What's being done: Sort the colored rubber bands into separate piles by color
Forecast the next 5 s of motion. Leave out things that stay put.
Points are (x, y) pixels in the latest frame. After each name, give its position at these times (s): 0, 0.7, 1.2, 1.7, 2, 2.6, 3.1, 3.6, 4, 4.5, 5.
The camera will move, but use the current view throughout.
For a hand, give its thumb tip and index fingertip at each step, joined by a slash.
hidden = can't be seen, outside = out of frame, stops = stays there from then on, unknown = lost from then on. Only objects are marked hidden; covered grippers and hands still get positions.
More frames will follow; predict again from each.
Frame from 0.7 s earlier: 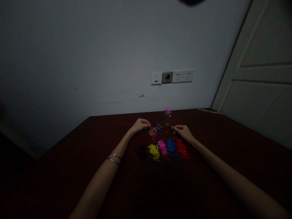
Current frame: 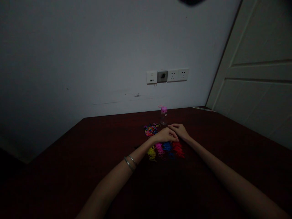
blue rubber band: hidden hidden hidden (158, 133) (157, 132) (161, 125) (167, 128) (166, 137) hidden hidden hidden
left hand: (179, 141)/(178, 142) (144, 117)/(145, 121) (136, 119)/(137, 123) (136, 120)/(137, 124) (136, 120)/(137, 124) (136, 120)/(137, 124) (136, 121)/(138, 125) (138, 122)/(139, 126) (142, 127)/(143, 128) (143, 132)/(144, 132) (140, 128)/(142, 129)
right hand: (169, 126)/(169, 129) (168, 126)/(169, 131) (167, 129)/(167, 132) (159, 135)/(159, 134) (158, 133)/(158, 134) (162, 125)/(162, 127) (168, 127)/(168, 129) (168, 137)/(167, 138) (169, 138)/(167, 139) (169, 136)/(168, 138) (169, 136)/(169, 137)

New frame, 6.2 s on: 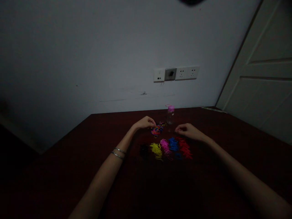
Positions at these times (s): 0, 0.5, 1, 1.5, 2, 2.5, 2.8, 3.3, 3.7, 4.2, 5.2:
red rubber band: (156, 127) (185, 142) hidden hidden hidden hidden hidden hidden hidden hidden hidden
left hand: (155, 126)/(156, 127) (183, 142)/(184, 142) (160, 119)/(160, 121) (141, 117)/(141, 120) (142, 119)/(142, 122) stops
right hand: (177, 132)/(176, 133) (184, 127)/(182, 127) (182, 128)/(180, 129) (175, 130)/(172, 129) (168, 127)/(169, 127) (167, 126)/(168, 126) (168, 126)/(168, 127) (168, 128)/(168, 126) (169, 127)/(168, 127) (169, 127)/(168, 128) (169, 124)/(169, 125)

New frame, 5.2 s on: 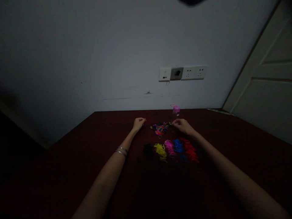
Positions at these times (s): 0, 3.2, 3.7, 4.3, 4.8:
left hand: (146, 119)/(146, 122) (160, 141)/(163, 141) (148, 121)/(148, 122) stops

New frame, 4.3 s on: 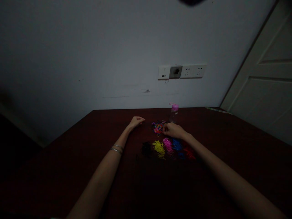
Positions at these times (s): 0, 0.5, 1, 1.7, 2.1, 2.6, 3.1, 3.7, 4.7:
red rubber band: (163, 132) (165, 130) (185, 135) hidden hidden hidden hidden hidden hidden
black rubber band: hidden hidden hidden hidden hidden (151, 127) (150, 127) (147, 132) hidden
left hand: (145, 119)/(145, 121) (145, 120)/(144, 121) (144, 117)/(144, 120) (144, 120)/(144, 122) (148, 124)/(147, 126) (152, 129)/(150, 128) (149, 128)/(150, 129) (145, 132)/(146, 132) (145, 126)/(144, 127)
right hand: (164, 133)/(165, 133) (167, 131)/(166, 132) (188, 136)/(186, 136) (186, 130)/(185, 131) stops

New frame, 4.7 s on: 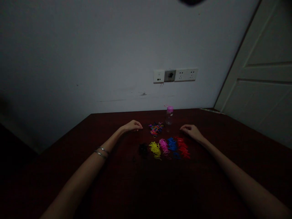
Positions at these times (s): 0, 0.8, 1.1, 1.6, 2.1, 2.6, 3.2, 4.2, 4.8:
black rubber band: hidden hidden hidden (165, 125) (165, 125) (165, 122) (147, 136) hidden hidden
left hand: (142, 128)/(142, 129) (137, 121)/(138, 121) (137, 122)/(138, 122) (137, 122)/(138, 122) (137, 122)/(138, 121) (137, 122)/(138, 121) (138, 123)/(139, 123) (142, 126)/(144, 124) (149, 126)/(150, 126)
right hand: (182, 129)/(181, 131) (178, 130)/(177, 131) (169, 128)/(168, 128) (166, 127)/(166, 127) (166, 126)/(166, 126) (166, 122)/(166, 123) (149, 136)/(149, 137) (177, 130)/(175, 130) (176, 131)/(174, 132)

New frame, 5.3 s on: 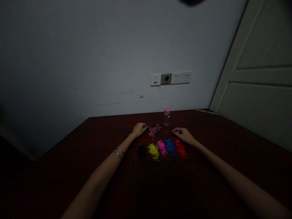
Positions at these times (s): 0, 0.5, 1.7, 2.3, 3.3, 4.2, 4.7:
pink rubber band: (147, 127) (149, 130) (157, 142) (158, 145) hidden hidden hidden
left hand: (146, 128)/(147, 128) (149, 130)/(150, 130) (154, 141)/(157, 144) (154, 145)/(157, 148) (138, 121)/(140, 123) stops
right hand: (174, 133)/(172, 133) (174, 133)/(172, 132) (175, 133)/(172, 132) (175, 133)/(172, 132) (175, 133)/(172, 132) (159, 138)/(157, 138) (157, 137)/(158, 138)

